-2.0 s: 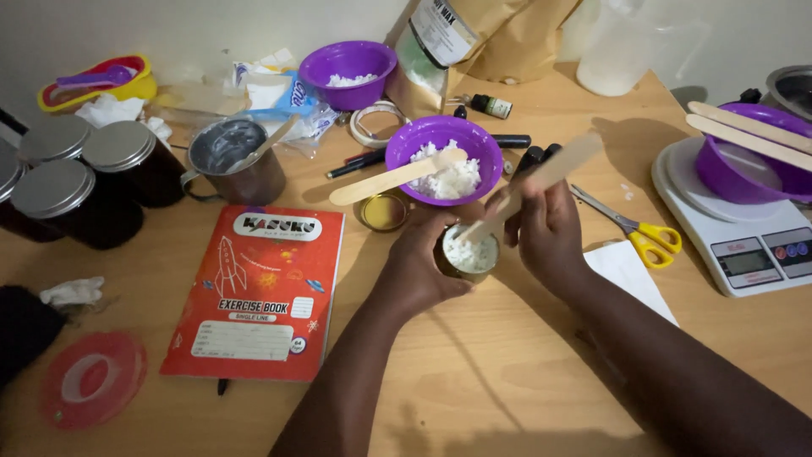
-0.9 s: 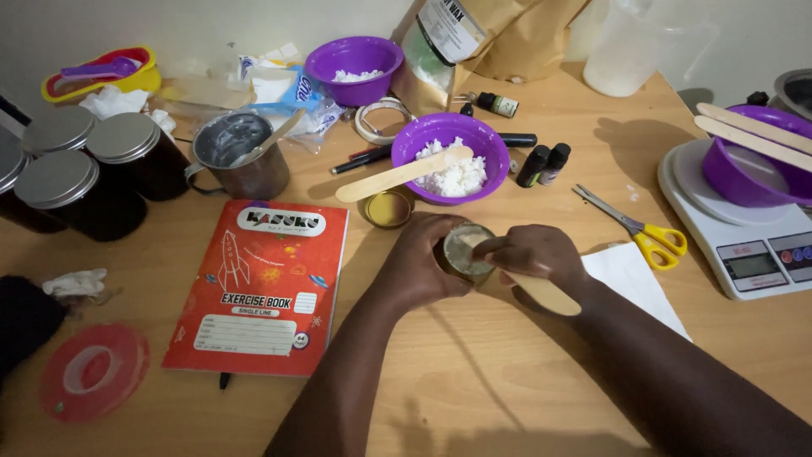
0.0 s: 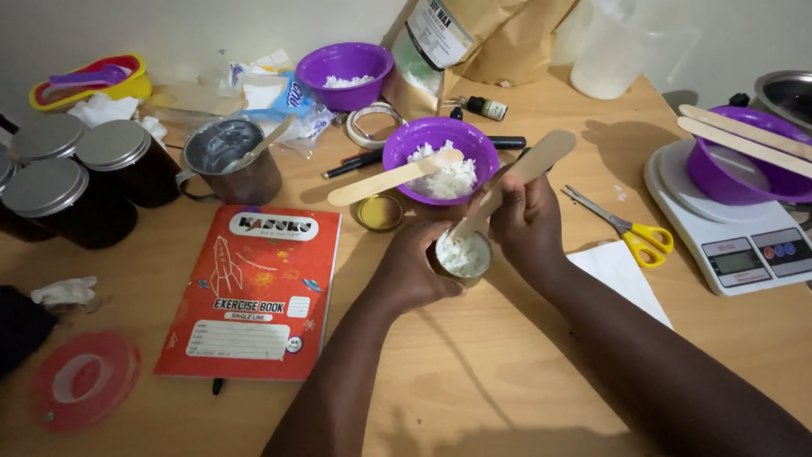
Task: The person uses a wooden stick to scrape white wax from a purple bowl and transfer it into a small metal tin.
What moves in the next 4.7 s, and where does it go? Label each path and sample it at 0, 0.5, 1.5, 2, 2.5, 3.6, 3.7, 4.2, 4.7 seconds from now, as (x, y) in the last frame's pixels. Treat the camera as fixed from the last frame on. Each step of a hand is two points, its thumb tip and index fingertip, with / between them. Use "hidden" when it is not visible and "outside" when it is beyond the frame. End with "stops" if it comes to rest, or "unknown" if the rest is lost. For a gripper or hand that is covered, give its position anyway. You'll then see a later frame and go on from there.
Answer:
small gold metal tin: (463, 256) (463, 255) (461, 253) (464, 251) (464, 251) (441, 137) (441, 131) (463, 125) (468, 130)
flat wooden stick: (510, 185) (530, 186) (484, 234) (522, 181) (519, 177) (537, 175) (539, 167) (552, 175) (552, 169)
left hand: (473, 293)/(459, 222) (459, 297)/(451, 204) (480, 285)/(466, 240) (481, 291)/(464, 233) (483, 293)/(466, 230) (422, 153)/(443, 95) (397, 141)/(446, 84) (413, 129)/(463, 102) (425, 137)/(478, 106)
right hand: (505, 179)/(496, 188) (541, 178)/(523, 189) (484, 239)/(463, 237) (522, 172)/(511, 183) (523, 169)/(510, 183) (576, 188)/(525, 162) (569, 174)/(527, 155) (563, 174)/(532, 164) (565, 162)/(528, 154)

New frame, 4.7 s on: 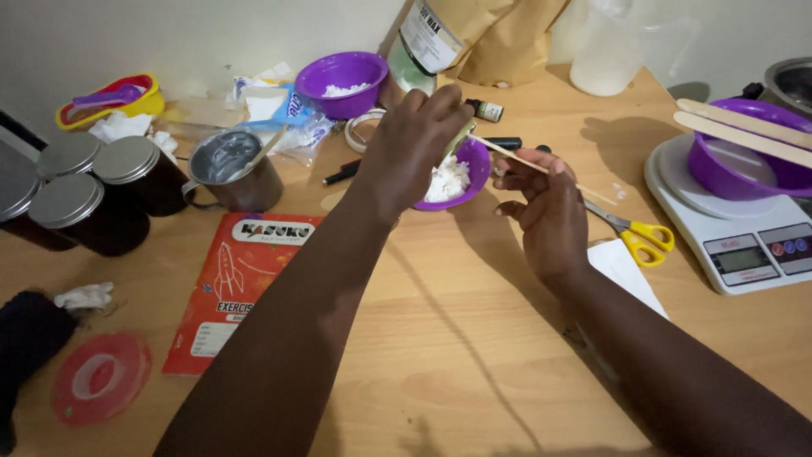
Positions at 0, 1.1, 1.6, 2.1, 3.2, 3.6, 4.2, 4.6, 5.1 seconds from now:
small gold metal tin: (458, 135) hidden hidden (430, 106) (450, 257) stops
flat wooden stick: (542, 170) (544, 180) (521, 199) (530, 182) (523, 169) (486, 181) (515, 181) (471, 189) (511, 213)
flat wooden stick: (332, 201) (332, 201) (332, 201) (332, 201) (382, 179) (398, 189) (377, 183) (387, 193) (385, 185)
left hand: (417, 143)/(467, 110) (429, 133)/(476, 115) (405, 141)/(465, 104) (389, 126)/(420, 66) (343, 184)/(350, 194) (369, 199)/(372, 191) (342, 200)/(344, 191) (361, 200)/(360, 191) (346, 193)/(352, 198)
right hand: (554, 164)/(519, 156) (546, 172)/(525, 174) (516, 198)/(509, 195) (525, 181)/(526, 179) (527, 176)/(520, 163) (488, 193)/(480, 172) (515, 185)/(505, 175) (471, 221)/(464, 195) (495, 216)/(478, 196)

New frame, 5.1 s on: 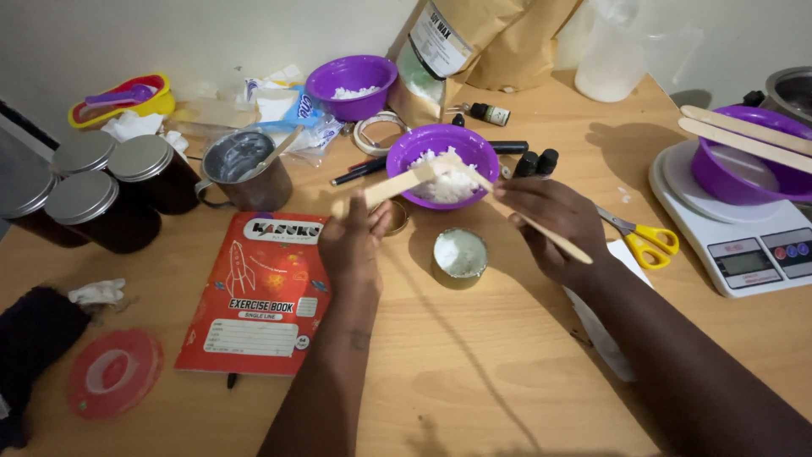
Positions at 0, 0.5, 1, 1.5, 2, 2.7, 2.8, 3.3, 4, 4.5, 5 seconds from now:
flat wooden stick: (521, 213) (576, 183) (533, 259) (521, 274) (526, 252) (514, 281) (514, 277) (516, 212) (518, 192) (543, 225) (529, 256)
left hand: (359, 193)/(363, 198) (462, 297)/(441, 221) (488, 283)/(474, 226) (474, 291)/(469, 238) (473, 290)/(463, 233) (466, 292)/(464, 236) (467, 291)/(471, 237) (467, 295)/(457, 233) (470, 295)/(457, 224) (475, 291)/(474, 230) (478, 287)/(478, 229)
right hand: (506, 215)/(490, 196) (602, 173)/(574, 162) (519, 253)/(500, 250) (506, 269)/(495, 262) (499, 248)/(494, 248) (498, 279)/(486, 274) (499, 275)/(487, 273) (517, 208)/(499, 212) (520, 171)/(508, 187) (538, 220)/(519, 220) (499, 245)/(491, 245)

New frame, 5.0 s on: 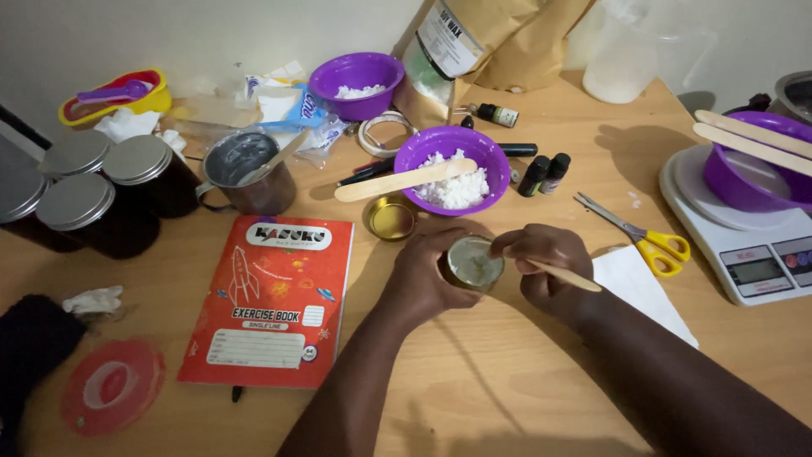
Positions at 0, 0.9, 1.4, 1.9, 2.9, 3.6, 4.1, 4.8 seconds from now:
flat wooden stick: (546, 267) (539, 204) (557, 211) (519, 247) (536, 216) (561, 236) (529, 269) (531, 197)
left hand: (491, 296)/(491, 236) (484, 298)/(472, 230) (482, 312)/(463, 222) (493, 298)/(477, 242) (500, 304)/(474, 242) (485, 289)/(476, 227) (488, 287)/(477, 232) (493, 292)/(475, 230)
right hand: (515, 254)/(506, 253) (548, 184)/(531, 194) (563, 200)/(537, 203) (487, 245)/(494, 251) (546, 193)/(528, 204) (557, 244)/(532, 231) (507, 263)/(490, 253) (531, 180)/(509, 193)

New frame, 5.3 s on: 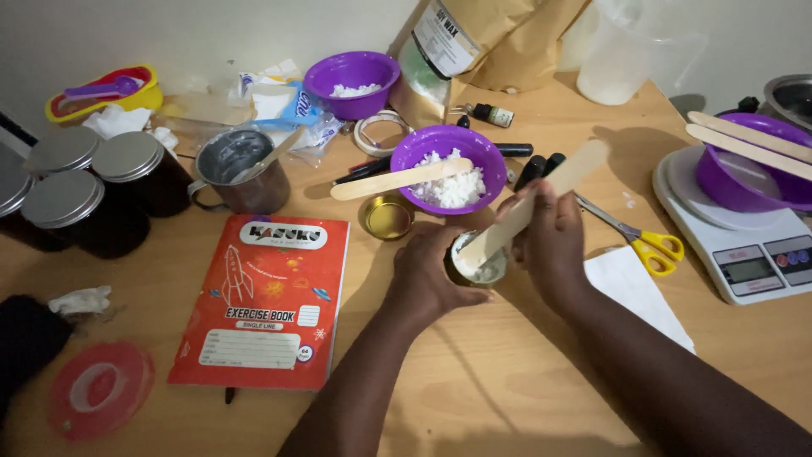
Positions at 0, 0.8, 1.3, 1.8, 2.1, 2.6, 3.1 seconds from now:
flat wooden stick: (532, 204) (518, 248) (527, 199) (527, 192) (529, 193) (570, 195) (514, 218)
left hand: (489, 300)/(467, 227) (487, 296)/(478, 242) (485, 296)/(467, 243) (490, 295)/(468, 251) (488, 297)/(468, 250) (483, 311)/(462, 226) (490, 306)/(474, 241)
right hand: (549, 184)/(532, 196) (491, 251)/(484, 241) (522, 185)/(505, 202) (520, 175)/(504, 194) (529, 175)/(514, 192) (573, 183)/(541, 192) (494, 216)/(489, 232)

